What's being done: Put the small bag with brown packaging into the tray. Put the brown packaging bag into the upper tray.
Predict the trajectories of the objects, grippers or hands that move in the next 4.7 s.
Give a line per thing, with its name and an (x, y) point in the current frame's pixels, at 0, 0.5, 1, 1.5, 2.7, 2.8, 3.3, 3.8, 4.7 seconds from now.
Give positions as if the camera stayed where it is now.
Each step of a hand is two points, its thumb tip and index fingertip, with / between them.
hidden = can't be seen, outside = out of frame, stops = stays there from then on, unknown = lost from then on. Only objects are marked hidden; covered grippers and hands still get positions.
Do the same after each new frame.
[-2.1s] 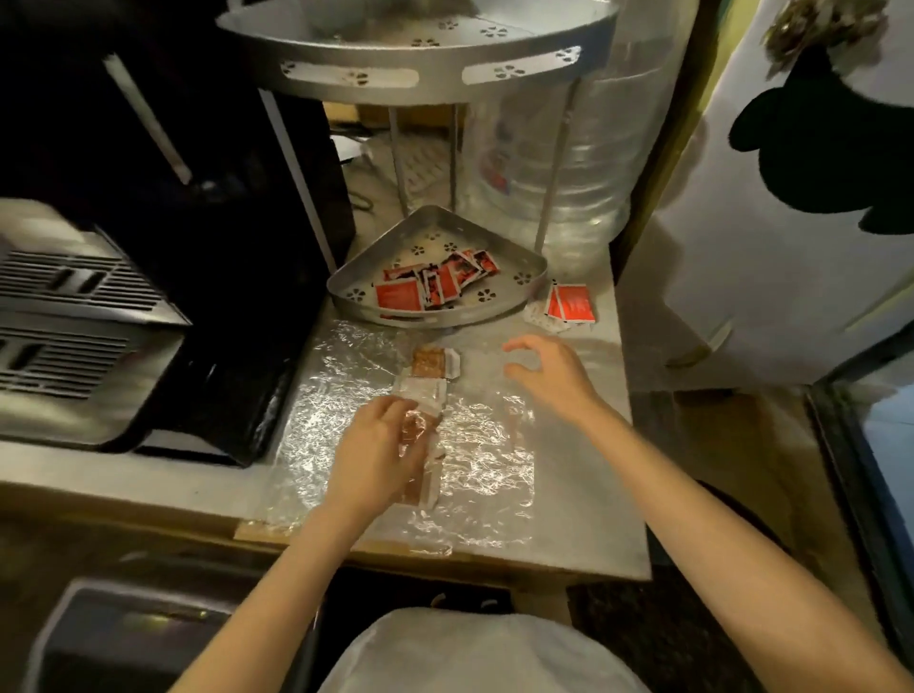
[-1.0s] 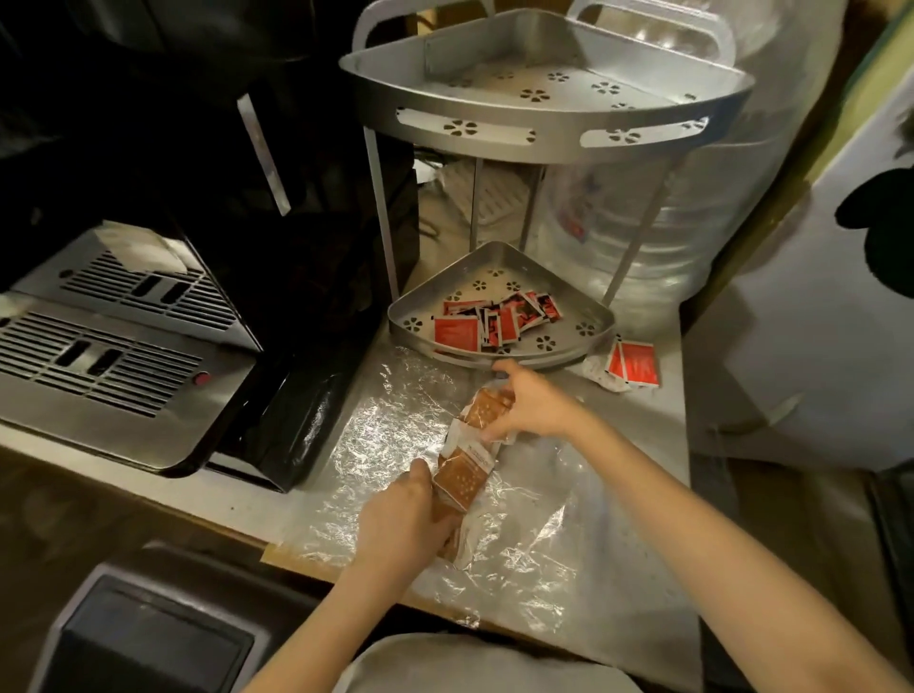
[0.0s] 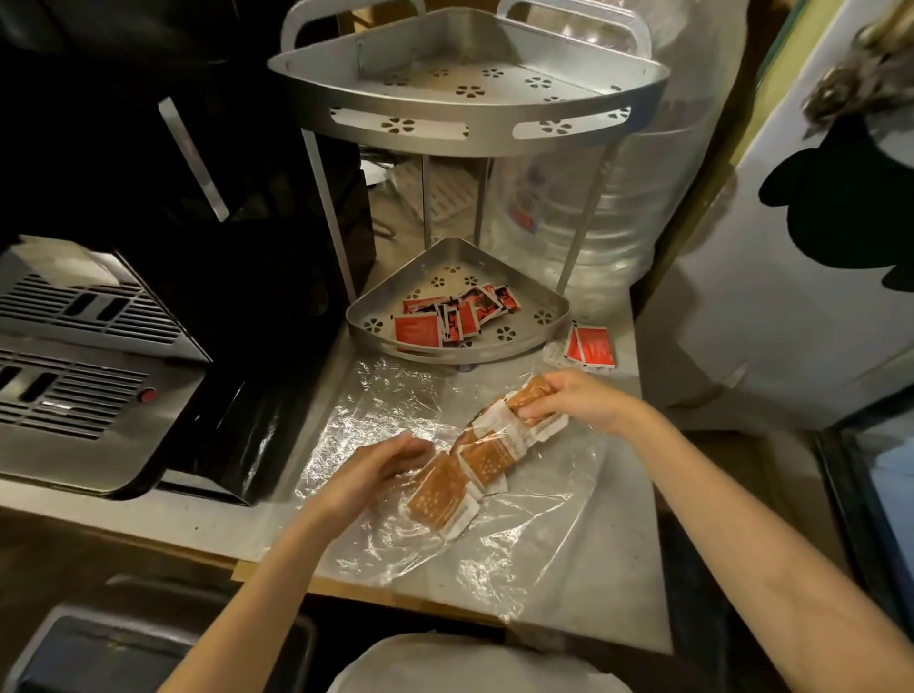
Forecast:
bunch of brown and white sachets: (486, 454) (542, 436) (566, 382) (603, 251) hidden outside outside outside (509, 12)
clear plastic bag: (493, 500) (549, 477) (573, 443) (605, 330) outside outside outside outside outside
left hand: (418, 429)/(436, 448) (468, 460)/(450, 423) (523, 382)/(530, 382) (606, 260)/(581, 228) unknown
right hand: (523, 418)/(516, 411) (589, 410)/(582, 397) (624, 367)/(612, 359) (667, 237)/(663, 213) unknown

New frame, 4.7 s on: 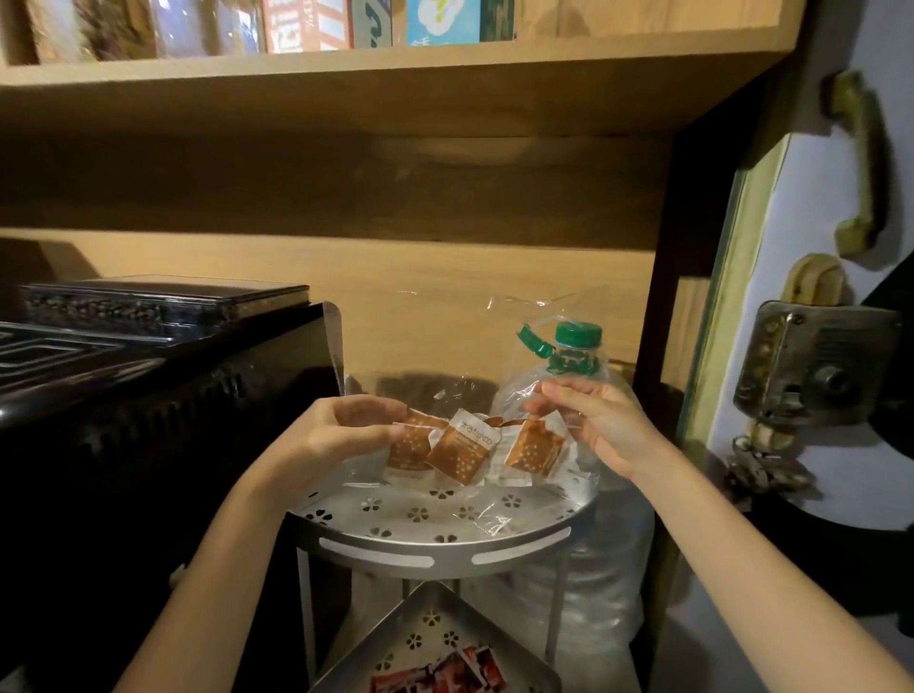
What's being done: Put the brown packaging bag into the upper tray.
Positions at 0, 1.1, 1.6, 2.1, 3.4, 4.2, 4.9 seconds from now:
bunch of brown and white sachets: (468, 446) (462, 440) (466, 501) stops
clear plastic bag: (464, 400) (474, 329) (486, 300) (465, 276) (530, 419) (708, 627) outside
left hand: (414, 434)/(412, 410) (383, 312)/(395, 318) (402, 381)/(407, 382) (368, 321)/(393, 342) (435, 346)/(430, 319) (629, 340)/(613, 295) outside
right hand: (542, 391)/(533, 391) (564, 323)/(562, 312) (566, 317)/(568, 304) (560, 349)/(549, 352) (705, 376)/(706, 360) (856, 530)/(825, 540) outside

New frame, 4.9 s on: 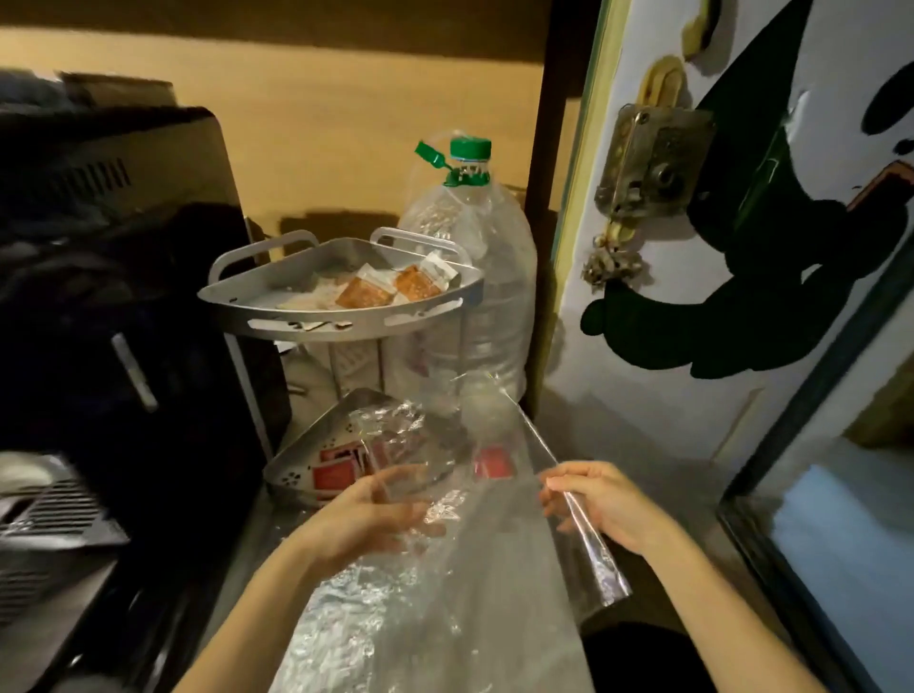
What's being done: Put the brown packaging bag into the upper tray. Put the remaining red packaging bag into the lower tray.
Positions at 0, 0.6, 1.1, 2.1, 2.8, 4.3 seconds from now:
clear plastic bag: (478, 529) (324, 622) (320, 634) (342, 554) stops
small stack of red sachets: (493, 462) (493, 462) (493, 462) (492, 458) (497, 461) (403, 461)
left hand: (436, 519)/(433, 478) (269, 565)/(254, 534) (348, 573)/(342, 533) (485, 467)/(478, 442) (487, 464)/(481, 446) (483, 480)/(487, 456)
right hand: (547, 487)/(536, 485) (391, 605)/(398, 629) (397, 630)/(399, 650) (492, 470)/(495, 447) (497, 464)/(499, 451) (496, 467)/(499, 439)

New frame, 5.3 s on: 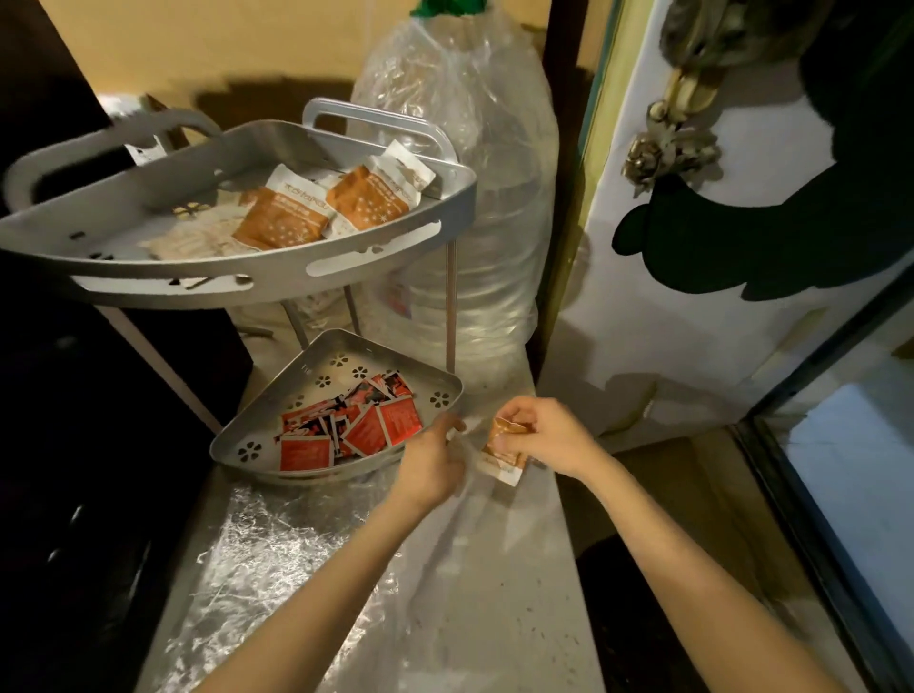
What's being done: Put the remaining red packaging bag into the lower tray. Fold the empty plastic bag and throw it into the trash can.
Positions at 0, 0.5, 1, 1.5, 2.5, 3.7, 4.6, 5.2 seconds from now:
clear plastic bag: (293, 593) (293, 593) (293, 593) (293, 593) (296, 646) (319, 642) (330, 658) (357, 686)
crinkled clear plastic bag: (264, 589) (264, 589) (264, 589) (264, 589) (290, 652) (288, 654) (304, 688) outside
single brown sachet: (504, 449) (419, 290) (240, 164) (237, 222) (235, 210) stops
single whitish sachet: (466, 436) (356, 270) (205, 185) (185, 212) (173, 219) stops
left hand: (454, 445)/(464, 424) (372, 278)/(385, 262) (193, 157)/(186, 127) (170, 169)/(180, 149) (270, 621)/(220, 561) (221, 651)/(249, 594) (210, 665)/(249, 614) (236, 610)/(252, 648)
right hand: (492, 445)/(491, 423) (407, 284)/(418, 250) (211, 161)/(227, 126) (210, 171)/(211, 139) (354, 614)/(398, 527) (393, 573)/(392, 535) (422, 563)/(398, 562) (418, 516)/(378, 506)

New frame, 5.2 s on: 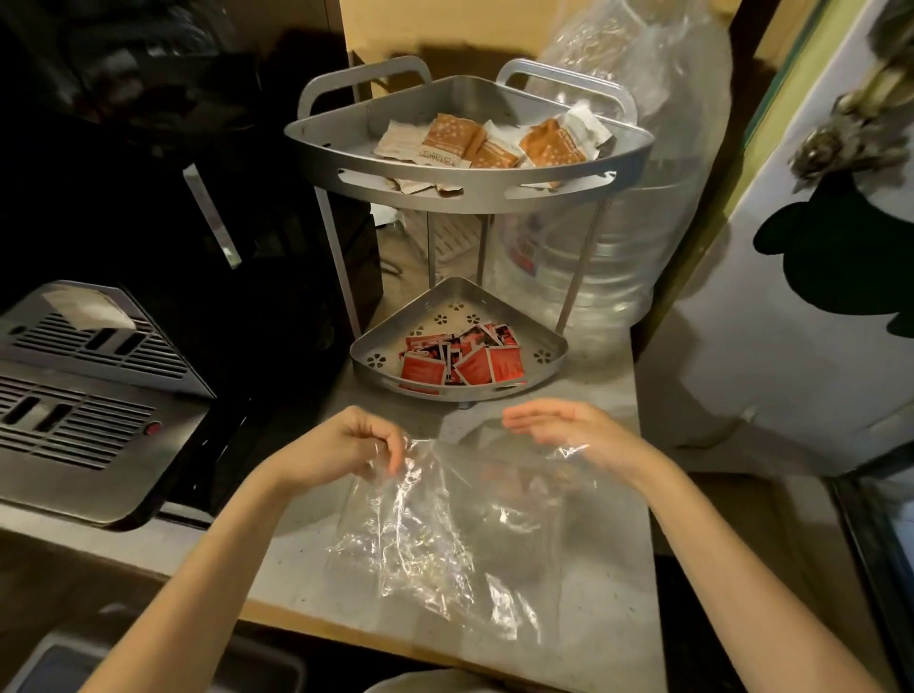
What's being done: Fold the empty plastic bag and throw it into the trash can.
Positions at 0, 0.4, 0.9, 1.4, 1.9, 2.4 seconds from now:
clear plastic bag: (471, 532) (483, 559) (382, 619) outside outside outside
crinkled clear plastic bag: (426, 532) (446, 561) (373, 623) outside outside outside
black trash can swing lid: (79, 674) (79, 674) (79, 674) (79, 674) (79, 674) outside
left hand: (380, 457)/(396, 481) (399, 479)/(414, 500) (310, 567)/(330, 527) outside outside outside
right hand: (527, 432)/(496, 413) (486, 526)/(472, 489) (394, 567)/(392, 553) outside/(187, 686) outside outside

